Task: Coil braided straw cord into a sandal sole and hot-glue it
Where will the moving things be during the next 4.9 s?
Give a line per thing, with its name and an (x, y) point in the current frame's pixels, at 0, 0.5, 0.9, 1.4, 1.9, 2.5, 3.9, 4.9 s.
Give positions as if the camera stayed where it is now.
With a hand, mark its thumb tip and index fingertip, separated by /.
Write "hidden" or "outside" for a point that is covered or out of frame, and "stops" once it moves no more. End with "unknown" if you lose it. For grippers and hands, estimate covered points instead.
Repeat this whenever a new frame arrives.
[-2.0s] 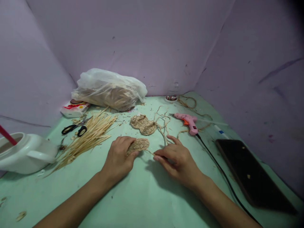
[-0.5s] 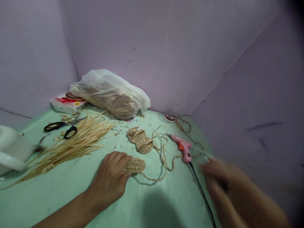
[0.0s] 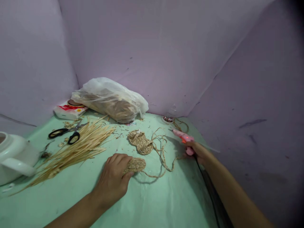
coiled straw sandal sole: (135, 165) (132, 163) (131, 160) (131, 161) (130, 160) (130, 161) (132, 169) (132, 162)
pink hot glue gun: (186, 139) (180, 167) (174, 172) (172, 172) (172, 172) (175, 170) (182, 165) (186, 164)
left hand: (130, 169)/(133, 161) (130, 167)/(131, 157) (129, 164)/(130, 154) (128, 164)/(130, 155) (128, 164)/(130, 155) (129, 165)/(130, 154) (120, 168)/(134, 159) (134, 159)/(127, 162)
right hand: (182, 138)/(181, 138) (174, 178)/(169, 175) (171, 183)/(166, 184) (169, 183)/(167, 187) (169, 184)/(167, 188) (171, 180)/(169, 187) (173, 174)/(171, 174) (175, 171)/(173, 171)

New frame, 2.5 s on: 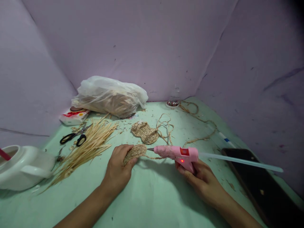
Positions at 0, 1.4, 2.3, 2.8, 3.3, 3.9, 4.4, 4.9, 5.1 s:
coiled straw sandal sole: (135, 153) (138, 160) (136, 153) (128, 147) (126, 147) (127, 148) (127, 149) stops
pink hot glue gun: (180, 155) (186, 147) (188, 145) (200, 137) (197, 136) stops
braided straw cord: (168, 137) (168, 137) (168, 137) (168, 137) (168, 137) (158, 144) stops
left hand: (134, 157)/(134, 147) (126, 161)/(138, 150) (138, 150)/(131, 154) (129, 148)/(126, 146) (127, 148)/(120, 152) (129, 150)/(125, 152) (129, 151)/(125, 152) (131, 152)/(128, 151) (131, 153)/(128, 151)
right hand: (179, 165)/(179, 172) (181, 159)/(180, 159) (183, 155)/(182, 155) (197, 144)/(198, 144) unknown

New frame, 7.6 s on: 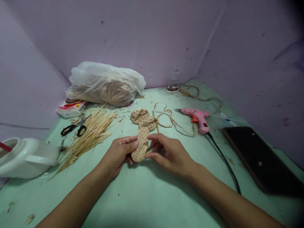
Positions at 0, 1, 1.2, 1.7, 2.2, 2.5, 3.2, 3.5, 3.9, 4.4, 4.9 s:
coiled straw sandal sole: (141, 144) (138, 140) (136, 140) (133, 135) stops
pink hot glue gun: (198, 117) (201, 110) (209, 99) (178, 143) (173, 148) (173, 148) (175, 145) (175, 144) (176, 142) (178, 141) (175, 145)
left hand: (144, 143)/(145, 140) (136, 145)/(140, 140) (134, 144)/(138, 138) (131, 140)/(133, 133) (133, 140)/(134, 134) stops
right hand: (147, 156)/(147, 140) (199, 121)/(200, 121) (197, 123)/(197, 115) (176, 157)/(169, 153) (172, 162)/(166, 155) (173, 162)/(166, 153) (173, 160)/(168, 155) (174, 157)/(170, 155) (174, 156)/(169, 155) (175, 154)/(170, 154) (174, 157)/(171, 157)

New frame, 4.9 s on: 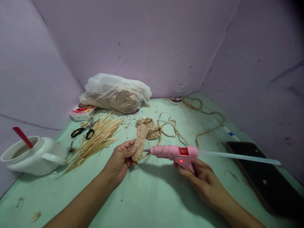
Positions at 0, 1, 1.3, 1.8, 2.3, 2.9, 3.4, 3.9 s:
coiled straw sandal sole: (140, 143) (141, 144) (142, 145) (142, 145) (144, 147) (145, 147) (145, 148) (146, 150)
pink hot glue gun: (179, 155) (183, 150) (184, 149) (185, 147) (188, 146) (191, 145) (191, 144) (193, 143)
left hand: (140, 147)/(141, 141) (142, 149)/(143, 142) (143, 149)/(143, 143) (144, 150)/(144, 143) (145, 151)/(145, 145) (145, 151)/(146, 145) (145, 153)/(146, 146) (145, 154)/(146, 146)
right hand: (178, 167)/(174, 166) (181, 162)/(177, 165) (181, 162)/(177, 162) (183, 160)/(179, 161) unknown

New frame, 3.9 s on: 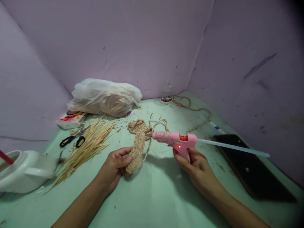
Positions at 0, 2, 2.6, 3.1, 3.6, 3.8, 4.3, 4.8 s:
coiled straw sandal sole: (136, 153) (136, 150) (137, 150) (139, 153) (140, 153) (140, 153) (141, 154) (141, 160)
pink hot glue gun: (179, 141) (180, 119) (177, 121) stops
braided straw cord: (152, 129) (152, 129) (146, 141) (146, 142) (148, 141) (148, 140) (151, 140) (154, 140)
left hand: (136, 157)/(137, 149) (136, 155)/(137, 148) (137, 156)/(138, 149) (139, 158)/(139, 151) (139, 158)/(139, 151) (139, 158)/(139, 151) (140, 159)/(139, 153) (137, 162)/(135, 160)
right hand: (175, 155)/(175, 156) (169, 126)/(169, 122) (145, 168)/(147, 168) (144, 164)/(150, 165) (147, 161)/(150, 161) (149, 158)/(151, 158) (149, 157)/(153, 158) (145, 164)/(149, 164)

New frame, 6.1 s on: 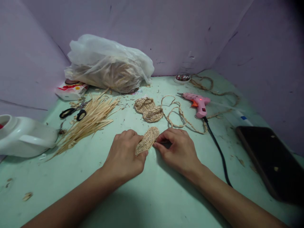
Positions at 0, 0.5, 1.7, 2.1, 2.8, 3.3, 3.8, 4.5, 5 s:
right hand: (156, 143)/(158, 143) (156, 144)/(158, 143) (162, 140)/(161, 141) (162, 141)/(163, 140) (159, 143)/(160, 123) (164, 136)/(158, 130) (166, 137)/(161, 133) (166, 134)/(160, 126) (168, 134)/(162, 129)

